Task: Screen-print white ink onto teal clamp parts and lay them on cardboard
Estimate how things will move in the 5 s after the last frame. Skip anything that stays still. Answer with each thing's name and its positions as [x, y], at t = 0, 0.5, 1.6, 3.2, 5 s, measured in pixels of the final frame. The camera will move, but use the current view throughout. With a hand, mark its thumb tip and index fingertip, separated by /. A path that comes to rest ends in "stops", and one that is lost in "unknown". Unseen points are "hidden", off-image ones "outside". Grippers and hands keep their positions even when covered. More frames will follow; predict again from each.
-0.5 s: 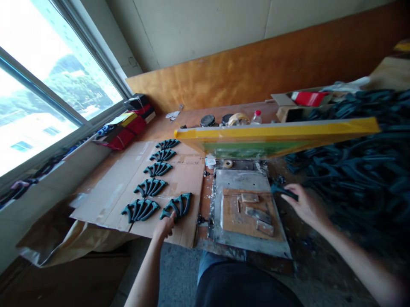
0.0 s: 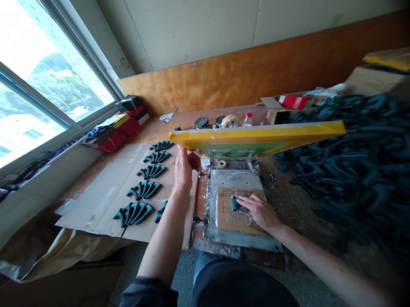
screen printing frame with green mesh: [247, 142] [235, 207] [239, 206] [245, 145] [245, 145]
teal clamp part: [237, 202] hidden hidden [159, 217] [174, 148]
teal clamp part: hidden hidden hidden [299, 200] [238, 200]
left hand: [180, 145]/[196, 156] [202, 209]/[197, 198] [192, 191]/[197, 190] [168, 218]/[161, 218] [186, 147]/[187, 146]
right hand: [249, 207]/[236, 202] [250, 179]/[248, 166] [251, 161]/[249, 151] [297, 203]/[299, 198] [249, 207]/[240, 201]

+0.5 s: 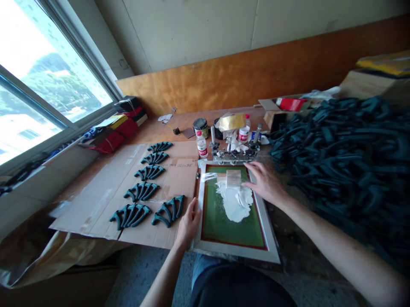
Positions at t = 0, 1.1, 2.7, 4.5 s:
screen printing frame with green mesh: [233, 209] [237, 208] [243, 147] [243, 147]
teal clamp part: hidden hidden [157, 219] [172, 149]
teal clamp part: hidden hidden [296, 201] [236, 202]
left hand: [200, 211]/[195, 200] [189, 193]/[195, 191] [166, 220]/[158, 220] [184, 149]/[185, 147]
right hand: [247, 180]/[246, 167] [249, 162]/[247, 153] [294, 204]/[296, 200] [246, 209]/[238, 203]

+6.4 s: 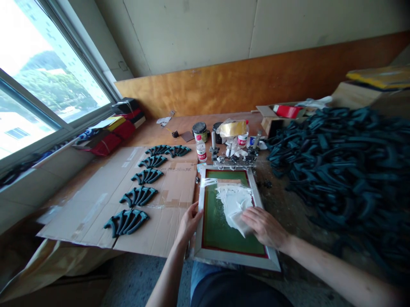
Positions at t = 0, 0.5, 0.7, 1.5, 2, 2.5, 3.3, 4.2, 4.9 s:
screen printing frame with green mesh: [232, 213] [239, 203] [243, 150] [221, 152] [241, 148] [232, 212] [232, 213] [247, 148] [247, 148]
small ink squeegee: [242, 222] [236, 165] [236, 165] [236, 165] [236, 165] [236, 165] [237, 199] hidden hidden
teal clamp part: hidden hidden [241, 210] [207, 212] [183, 213] stops
teal clamp part: hidden hidden hidden hidden [236, 211] hidden hidden [218, 222] hidden
left hand: [203, 209]/[200, 203] [188, 181]/[197, 184] [184, 156]/[195, 159] unknown
right hand: [250, 218]/[240, 218] [260, 167]/[259, 160] [251, 206]/[256, 206] [312, 193]/[306, 195] [249, 217]/[234, 209] [242, 188]/[242, 177] [240, 207]/[235, 202] [236, 218]/[237, 221] [266, 202]/[256, 196]

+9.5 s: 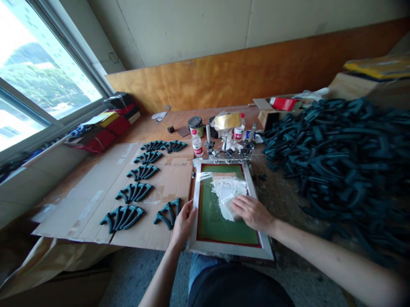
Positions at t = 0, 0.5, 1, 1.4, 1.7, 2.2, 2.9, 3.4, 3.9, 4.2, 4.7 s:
screen printing frame with green mesh: [227, 205] [230, 208] [231, 140] [231, 140] [231, 140] [239, 140] [226, 204] [227, 206] [231, 171] [235, 143] [235, 143]
small ink squeegee: [233, 207] [233, 167] hidden hidden hidden hidden [231, 194] [237, 215] [230, 143] stops
teal clamp part: hidden hidden [233, 200] [158, 225] stops
teal clamp part: hidden hidden hidden hidden [317, 224] [232, 205] hidden hidden [236, 203] [234, 203] [154, 231]
left hand: [196, 208]/[195, 202] [187, 196]/[191, 194] [207, 186]/[215, 190] [166, 218]/[170, 224] [164, 217]/[167, 229] [169, 145]/[187, 148] [197, 211]/[193, 201] [197, 210]/[193, 201] unknown
right hand: [240, 210]/[235, 212] [242, 163]/[241, 153] [240, 203]/[241, 205] [314, 227]/[301, 223] [322, 226]/[313, 221] [242, 208]/[231, 204] [236, 197]/[234, 200] [240, 212]/[236, 214] [256, 163]/[257, 162] [241, 203]/[244, 205] unknown

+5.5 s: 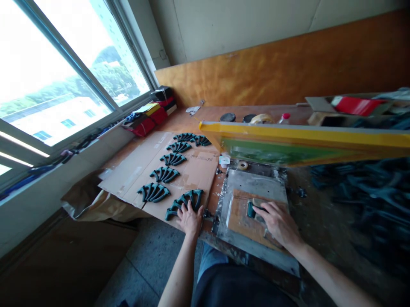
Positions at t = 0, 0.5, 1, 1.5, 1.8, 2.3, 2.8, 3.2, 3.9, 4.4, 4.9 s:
screen printing frame with green mesh: [282, 145] [282, 145] [282, 145] [285, 149] [255, 211] [250, 210] [249, 210] [263, 199] [278, 141] [278, 141] [265, 193]
small ink squeegee: [267, 145] [267, 145] [267, 145] [267, 145] [267, 145] [254, 210] [257, 224] [266, 160] stops
teal clamp part: [199, 199] [205, 171] [208, 151] stops
teal clamp part: [192, 200] [198, 170] [203, 150] stops
teal clamp part: [184, 202] [192, 170] [198, 149] stops
teal clamp part: [178, 206] [185, 170] [192, 148] [194, 150] stops
teal clamp part: [172, 214] [179, 173] [187, 149] [189, 151] stops
teal clamp part: [254, 210] [254, 210] [257, 210] [259, 210] hidden hidden hidden hidden [222, 202] [199, 203] hidden
left hand: [201, 206]/[190, 202] [202, 179]/[197, 174] [207, 155]/[202, 150] [202, 142]/[215, 156] [211, 189]/[215, 187] [215, 203]/[216, 195] [217, 202]/[215, 196] [207, 171]/[215, 176] [226, 202]/[227, 212] [207, 184]/[204, 188] [205, 168]/[217, 176]

